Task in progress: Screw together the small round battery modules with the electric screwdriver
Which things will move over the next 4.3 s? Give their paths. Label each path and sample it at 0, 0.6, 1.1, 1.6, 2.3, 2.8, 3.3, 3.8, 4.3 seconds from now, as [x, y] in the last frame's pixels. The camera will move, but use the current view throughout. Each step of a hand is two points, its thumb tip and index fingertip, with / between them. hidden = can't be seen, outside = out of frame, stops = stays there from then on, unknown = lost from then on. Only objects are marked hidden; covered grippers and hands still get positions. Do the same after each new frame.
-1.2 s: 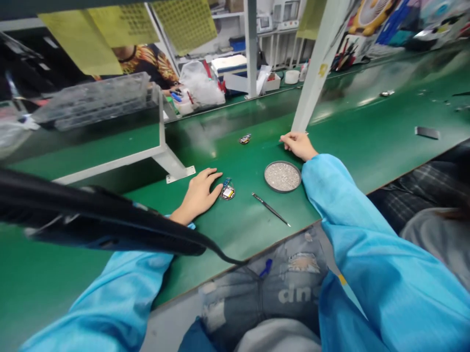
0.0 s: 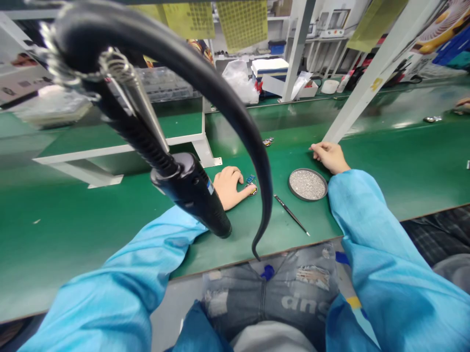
small round battery module: [252, 189] [241, 196] stops
left hand: [252, 185]/[242, 184] [242, 201]/[240, 192] [241, 202]/[239, 192] [243, 202]/[234, 192] [236, 202]/[236, 195] [241, 203]/[238, 194] stops
right hand: [311, 145]/[311, 150] [250, 190]/[240, 182] [251, 191]/[250, 189] [248, 195]/[246, 195] [248, 196]/[245, 194] [246, 200]/[246, 196] stops

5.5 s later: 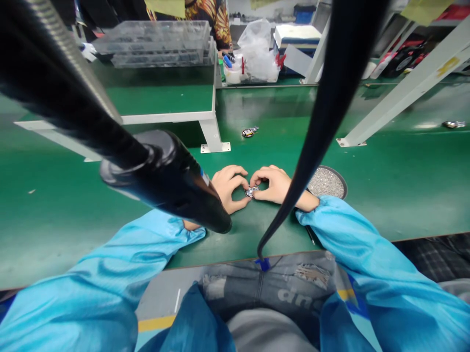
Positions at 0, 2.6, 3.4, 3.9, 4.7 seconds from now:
small round battery module: [250, 132] [269, 178] hidden hidden [272, 178]
black tweezers: [313, 237] [313, 237] [211, 193] [181, 180] [189, 174]
right hand: [251, 193]/[252, 188] [270, 184]/[262, 170] [258, 187]/[263, 190] [189, 181]/[196, 178] unknown

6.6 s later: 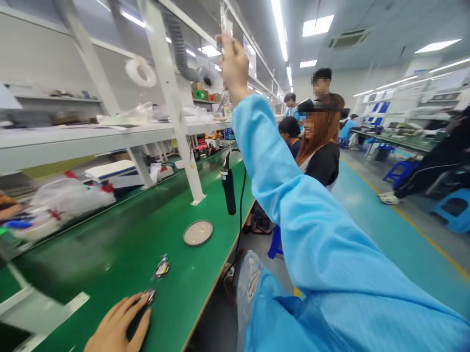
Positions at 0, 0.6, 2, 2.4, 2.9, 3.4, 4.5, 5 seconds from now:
round screw tray: [198, 233] [198, 233] [201, 233] [202, 234] [201, 233] [187, 230] stops
black electric screwdriver: [224, 202] [230, 196] [208, 207] stops
left hand: [148, 310]/[150, 297] [152, 308]/[151, 297] [148, 307]/[152, 294] [147, 309]/[153, 297] [152, 305]/[146, 292] [195, 226]/[175, 223] [191, 227]/[176, 225] [189, 226]/[177, 225]

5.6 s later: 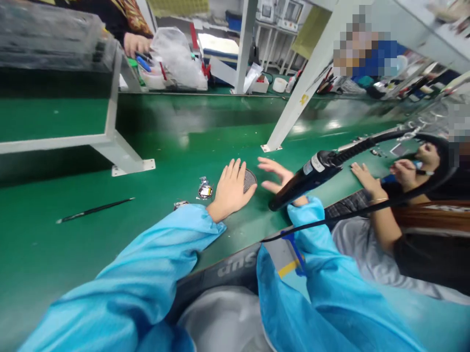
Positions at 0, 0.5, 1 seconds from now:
round screw tray: [247, 182] [236, 182] [236, 182]
left hand: [255, 185]/[246, 164] [260, 214]/[259, 188] [260, 224]/[259, 207]
right hand: [267, 188]/[260, 169] [289, 181]/[286, 156] [334, 190]/[282, 181]

